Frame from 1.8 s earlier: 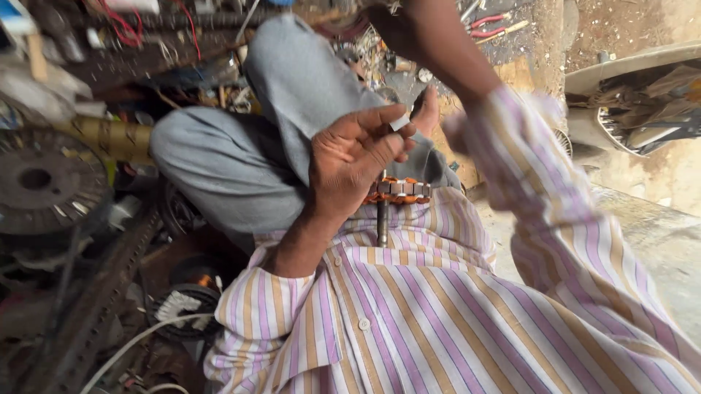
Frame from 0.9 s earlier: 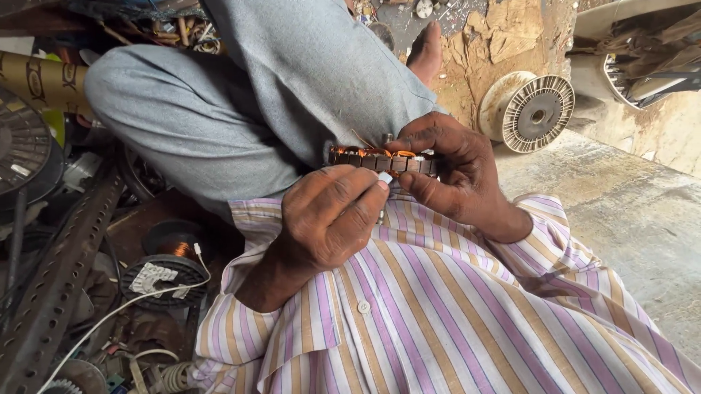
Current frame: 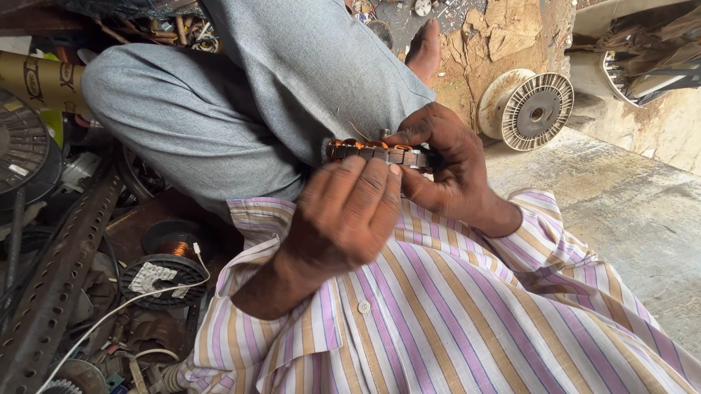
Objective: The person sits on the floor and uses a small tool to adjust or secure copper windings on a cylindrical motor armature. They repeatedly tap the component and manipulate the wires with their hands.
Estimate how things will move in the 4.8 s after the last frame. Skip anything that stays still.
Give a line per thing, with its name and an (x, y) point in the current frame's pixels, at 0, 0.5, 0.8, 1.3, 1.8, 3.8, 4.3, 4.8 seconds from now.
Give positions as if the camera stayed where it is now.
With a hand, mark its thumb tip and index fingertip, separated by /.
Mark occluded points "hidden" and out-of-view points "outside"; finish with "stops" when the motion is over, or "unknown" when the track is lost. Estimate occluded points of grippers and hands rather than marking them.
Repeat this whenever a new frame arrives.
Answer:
copper-wound motor armature with shaft: (380, 156) (392, 162) (392, 165) (402, 161) (400, 163) (389, 147) (387, 162) (381, 145)
left hand: (394, 186)/(394, 164) (386, 169)/(384, 152) (384, 175)/(379, 152) (389, 181)/(386, 140) (393, 177)/(381, 158) unknown
right hand: (397, 174)/(392, 144) (397, 168)/(399, 141) (399, 185)/(404, 151) (430, 183)/(434, 143) (414, 186)/(410, 154) (393, 167)/(397, 129) (394, 181)/(394, 145) (388, 156)/(389, 124)

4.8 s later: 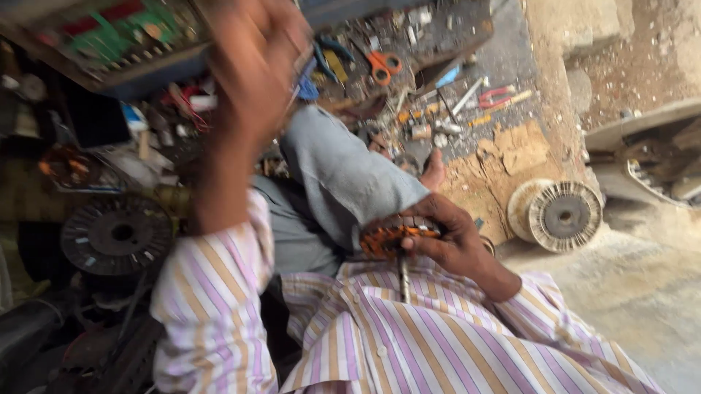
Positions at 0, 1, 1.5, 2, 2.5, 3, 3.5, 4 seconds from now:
orange-handled scissors: (379, 62) (411, 158) (430, 216) (434, 172) (381, 70) hidden hidden hidden
small white insulation piece: hidden (415, 189) (418, 188) (414, 187) (404, 177) (390, 226) (399, 250) (401, 249)
left hand: (307, 57)/(311, 61) (412, 192)/(410, 183) (408, 188)/(409, 183) (411, 190)/(410, 187) (406, 187)/(406, 172) (391, 225)/(384, 216) (397, 265)/(396, 252) (398, 268)/(400, 255)
right hand: (406, 244)/(405, 220) (380, 72)/(380, 59) (447, 242)/(437, 199) (446, 192)/(436, 162) (395, 95)/(390, 81) (418, 251)/(410, 225) (418, 255)/(409, 231) (415, 256)/(412, 235)

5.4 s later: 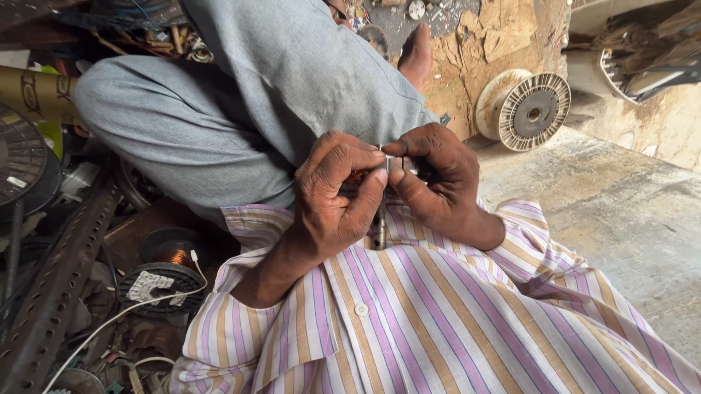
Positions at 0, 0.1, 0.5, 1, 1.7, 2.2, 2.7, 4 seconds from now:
left hand: (383, 169)/(380, 157) (383, 178)/(381, 163) (393, 170)/(407, 152) (377, 169)/(378, 134) (384, 178)/(380, 146) (381, 111)/(376, 113) (390, 67)/(387, 38) (330, 182)/(334, 174)
right hand: (394, 176)/(395, 149) (401, 185)/(401, 156) (412, 162)/(407, 141) (406, 173)/(398, 145) (399, 184)/(401, 154) (391, 180)/(401, 132) (392, 179)/(400, 145) (393, 174)/(388, 137)

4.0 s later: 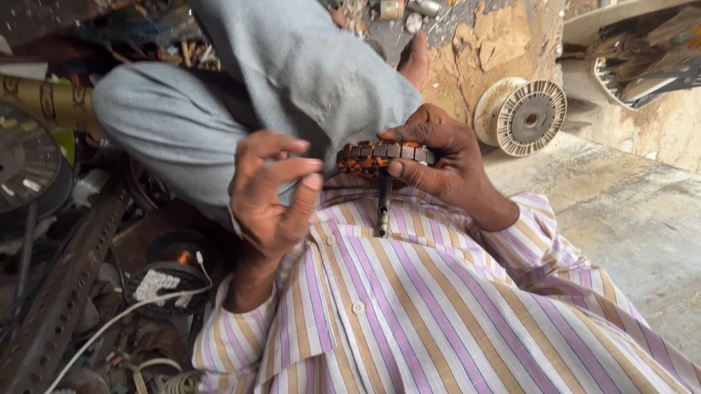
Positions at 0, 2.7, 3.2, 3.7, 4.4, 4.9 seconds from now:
orange-handled scissors: hidden outside outside outside (434, 130) (441, 21)
small white insulation piece: hidden hidden hidden (400, 82) (411, 92) (408, 82)
right hand: (392, 172)/(387, 137) (385, 156)/(383, 134) outside outside (441, 150)/(435, 106) (436, 47)/outside

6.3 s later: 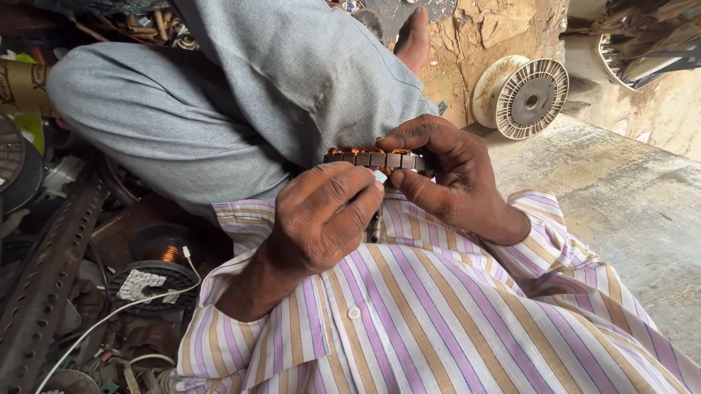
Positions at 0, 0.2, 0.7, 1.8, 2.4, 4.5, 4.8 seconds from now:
copper-wound motor armature with shaft: (376, 161) (377, 160) (379, 159) (385, 161) (390, 156) (374, 153) (398, 160)
left hand: (365, 200)/(377, 183) (367, 190)/(379, 178) (390, 181)/(388, 165) (372, 173)/(373, 144) (385, 166)/(374, 143) outside (398, 99)/(400, 101)
right hand: (400, 179)/(392, 150) (394, 180)/(388, 147) (395, 179)/(388, 149) (406, 178)/(399, 144) (399, 176)/(403, 147) (388, 160)/(387, 131) (391, 174)/(392, 144)

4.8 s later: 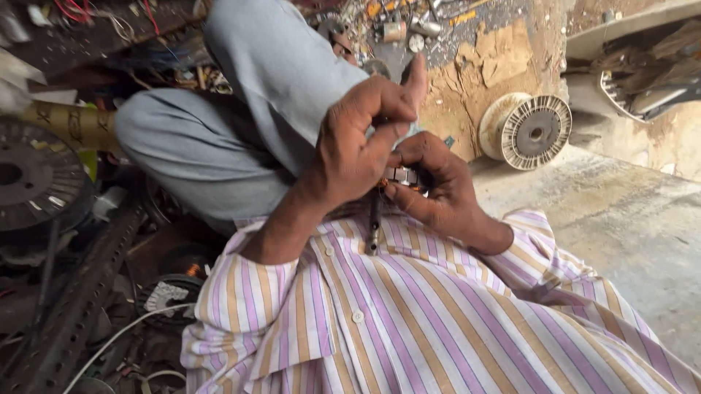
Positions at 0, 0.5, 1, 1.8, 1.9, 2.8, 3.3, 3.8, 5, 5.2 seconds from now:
copper-wound motor armature with shaft: (396, 178) (383, 178) (381, 179) (385, 182) (386, 182) (388, 183) (388, 176) (404, 176) (408, 171) (409, 171)
small white insulation piece: hidden (365, 186) (383, 186) (379, 190) (380, 189) (389, 190) (394, 174) hidden hidden hidden
left hand: (396, 127)/(397, 128) (358, 193)/(357, 172) (382, 207)/(382, 193) (367, 201)/(373, 196) (367, 200)/(373, 195) (386, 193)/(385, 159) (382, 180)/(381, 159) (389, 197)/(397, 181) (381, 189)/(399, 179) (384, 192)/(403, 181)
right hand: (393, 194)/(393, 167) (396, 198)/(396, 170) (396, 202)/(396, 172) (396, 203)/(393, 176) (395, 203)/(393, 175) (399, 205)/(402, 175) (404, 187)/(405, 167) (421, 195)/(419, 167) (425, 189)/(432, 176) (427, 187)/(428, 177)

